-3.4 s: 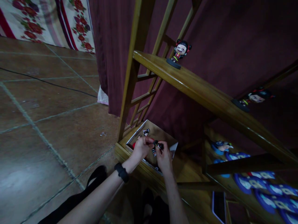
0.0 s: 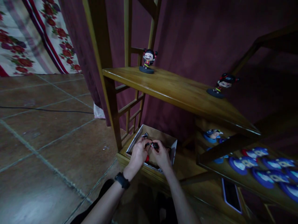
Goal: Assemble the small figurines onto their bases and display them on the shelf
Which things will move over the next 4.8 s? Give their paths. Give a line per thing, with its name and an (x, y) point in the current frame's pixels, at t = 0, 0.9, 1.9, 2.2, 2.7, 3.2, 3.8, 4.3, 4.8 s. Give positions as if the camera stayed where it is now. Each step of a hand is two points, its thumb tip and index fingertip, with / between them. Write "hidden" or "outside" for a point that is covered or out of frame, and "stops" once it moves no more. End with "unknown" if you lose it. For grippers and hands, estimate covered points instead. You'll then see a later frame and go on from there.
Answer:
round dark grey base: (150, 146) (149, 145) (148, 140) (149, 140) (151, 140) (151, 142) (151, 148) stops

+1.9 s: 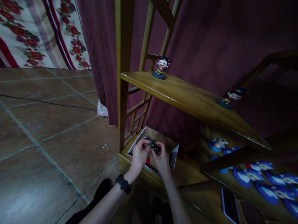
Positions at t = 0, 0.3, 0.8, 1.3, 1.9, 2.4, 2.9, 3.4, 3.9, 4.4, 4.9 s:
black-haired doll figurine: (156, 149) (157, 148) (158, 148) (158, 149) (152, 145) (154, 147) (153, 146) (152, 145) (151, 144) (156, 145) (155, 146)
round dark grey base: (152, 142) (153, 142) (154, 143) (154, 145) (153, 151) (154, 153) (155, 151) (153, 152) (152, 152) (156, 151) (154, 153)
left hand: (152, 147)/(152, 144) (153, 146)/(153, 144) (154, 147)/(154, 142) (153, 149)/(154, 144) (151, 149)/(151, 148) (153, 149)/(153, 147) (153, 150)/(153, 147) (152, 150)/(151, 147) (152, 150)/(151, 147) (157, 150)/(158, 145) (156, 150)/(156, 146)
right hand: (153, 151)/(156, 144) (153, 149)/(156, 144) (156, 149)/(156, 145) (156, 151)/(155, 147) (159, 149)/(157, 147) (159, 150)/(158, 148) (159, 150)/(158, 148) (157, 149)/(157, 148) (157, 149)/(156, 147) (159, 148)/(159, 146) (157, 150)/(157, 148)

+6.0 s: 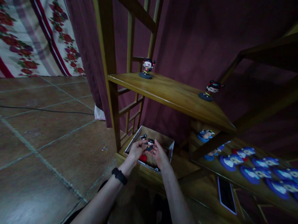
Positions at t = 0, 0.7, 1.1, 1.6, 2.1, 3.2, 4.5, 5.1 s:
black-haired doll figurine: (150, 144) (149, 146) (149, 144) (150, 138) (152, 137) (156, 155) (211, 171) (180, 164)
round dark grey base: (149, 149) (147, 150) (148, 149) (150, 145) (153, 144) (157, 170) (211, 199) (162, 186)
left hand: (149, 145)/(149, 142) (147, 146)/(146, 143) (149, 146)/(147, 142) (149, 146)/(149, 139) (151, 147)/(151, 139) (171, 187)/(151, 157) unknown
right hand: (156, 141)/(150, 142) (152, 143)/(148, 144) (154, 141)/(149, 142) (153, 144)/(152, 141) (156, 146)/(156, 140) (167, 202)/(162, 191) outside/(189, 221) (192, 201)/(179, 163)

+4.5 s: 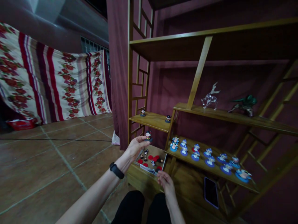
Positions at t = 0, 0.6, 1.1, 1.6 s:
black-haired doll figurine: (148, 135) (145, 136) (144, 136) (143, 129)
round dark grey base: (149, 140) (141, 140) (141, 139) (141, 134)
left hand: (150, 143)/(148, 138) (145, 144)/(143, 138) (143, 143)/(142, 137) (143, 136)/(141, 132)
right hand: (161, 176)/(160, 173) (145, 140)/(146, 138) (142, 139)/(144, 138) (144, 133)/(145, 132)

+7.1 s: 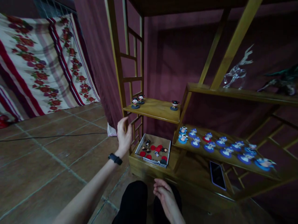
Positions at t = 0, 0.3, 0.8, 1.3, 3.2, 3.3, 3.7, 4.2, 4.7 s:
black-haired doll figurine: (148, 143) (148, 143) (148, 143) (148, 142) (168, 144) (167, 146) (157, 147) (154, 147) (153, 148)
round dark grey base: hidden hidden hidden hidden hidden (157, 150) (148, 147) stops
small black-and-white figurine piece: (157, 154) (157, 154) (157, 154) (157, 153) (148, 142) stops
left hand: (132, 127)/(130, 120) (142, 150)/(144, 147) unknown
right hand: (159, 188)/(157, 182) (155, 156)/(154, 154) (153, 152)/(151, 150) (156, 151)/(155, 148) (166, 144)/(169, 142) (165, 144)/(168, 143) (155, 146)/(157, 145) (153, 148)/(155, 145) (152, 149)/(153, 146)

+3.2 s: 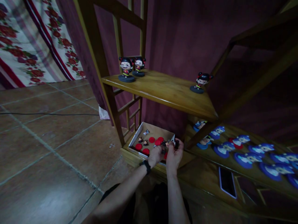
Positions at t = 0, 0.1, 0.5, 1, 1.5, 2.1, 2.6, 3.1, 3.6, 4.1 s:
black-haired doll figurine: (174, 144) (172, 145) (157, 146) (153, 146) (151, 147) (152, 148) (150, 149) (150, 151) (145, 146) (147, 146)
round dark grey base: hidden (157, 146) (146, 143) (146, 145) (147, 144) (147, 146) (148, 146) (149, 149) (145, 150) (147, 152)
right hand: (171, 143)/(175, 139) (170, 143)/(173, 140) (155, 144)/(158, 141) (152, 146)/(155, 142) (151, 147)/(152, 143) (151, 148)/(152, 144) (150, 150)/(150, 146) (150, 152)/(150, 147) (151, 150)/(153, 143) (149, 151)/(150, 147)

